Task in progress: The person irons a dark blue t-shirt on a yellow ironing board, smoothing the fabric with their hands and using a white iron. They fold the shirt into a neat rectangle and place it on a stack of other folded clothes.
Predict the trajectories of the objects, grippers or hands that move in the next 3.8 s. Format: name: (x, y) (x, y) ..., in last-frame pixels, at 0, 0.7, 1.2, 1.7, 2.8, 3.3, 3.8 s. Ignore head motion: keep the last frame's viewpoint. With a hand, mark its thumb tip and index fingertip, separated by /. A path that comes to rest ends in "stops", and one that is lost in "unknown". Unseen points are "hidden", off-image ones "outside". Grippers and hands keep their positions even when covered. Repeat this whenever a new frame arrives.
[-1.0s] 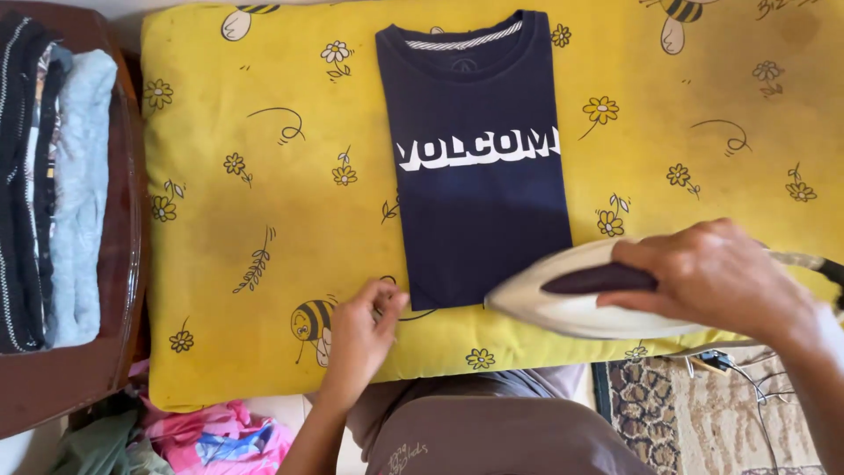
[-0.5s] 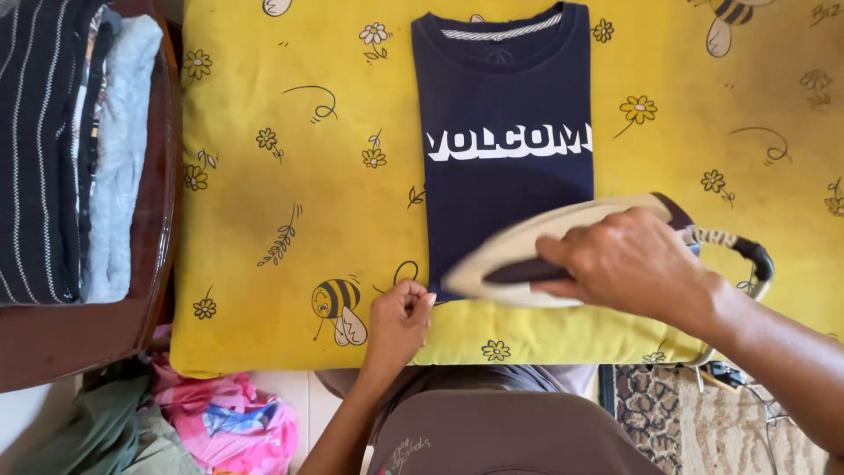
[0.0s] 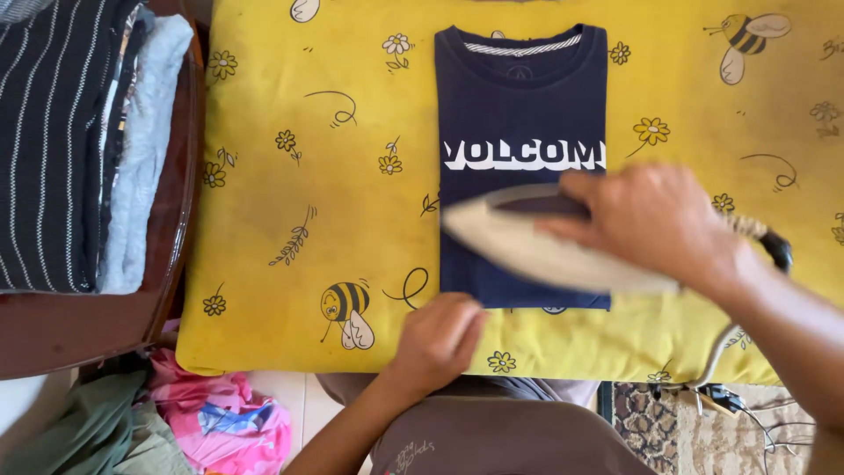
white iron: (567, 237) (710, 108) (629, 272) (769, 247) outside hidden hidden
dark blue Volcom t-shirt: (522, 165) (522, 165) (522, 165) (522, 165) (505, 172) (235, 118) outside
left hand: (485, 314)/(479, 306) (539, 347)/(562, 291) (454, 313)/(462, 291) (445, 345)/(452, 337) (480, 275)/(461, 262) (176, 265)/(111, 241) outside
right hand: (540, 226)/(585, 195) (689, 62)/(750, 63) (590, 295)/(633, 274) (756, 236)/(812, 235) (568, 110)/(565, 72) outside outside

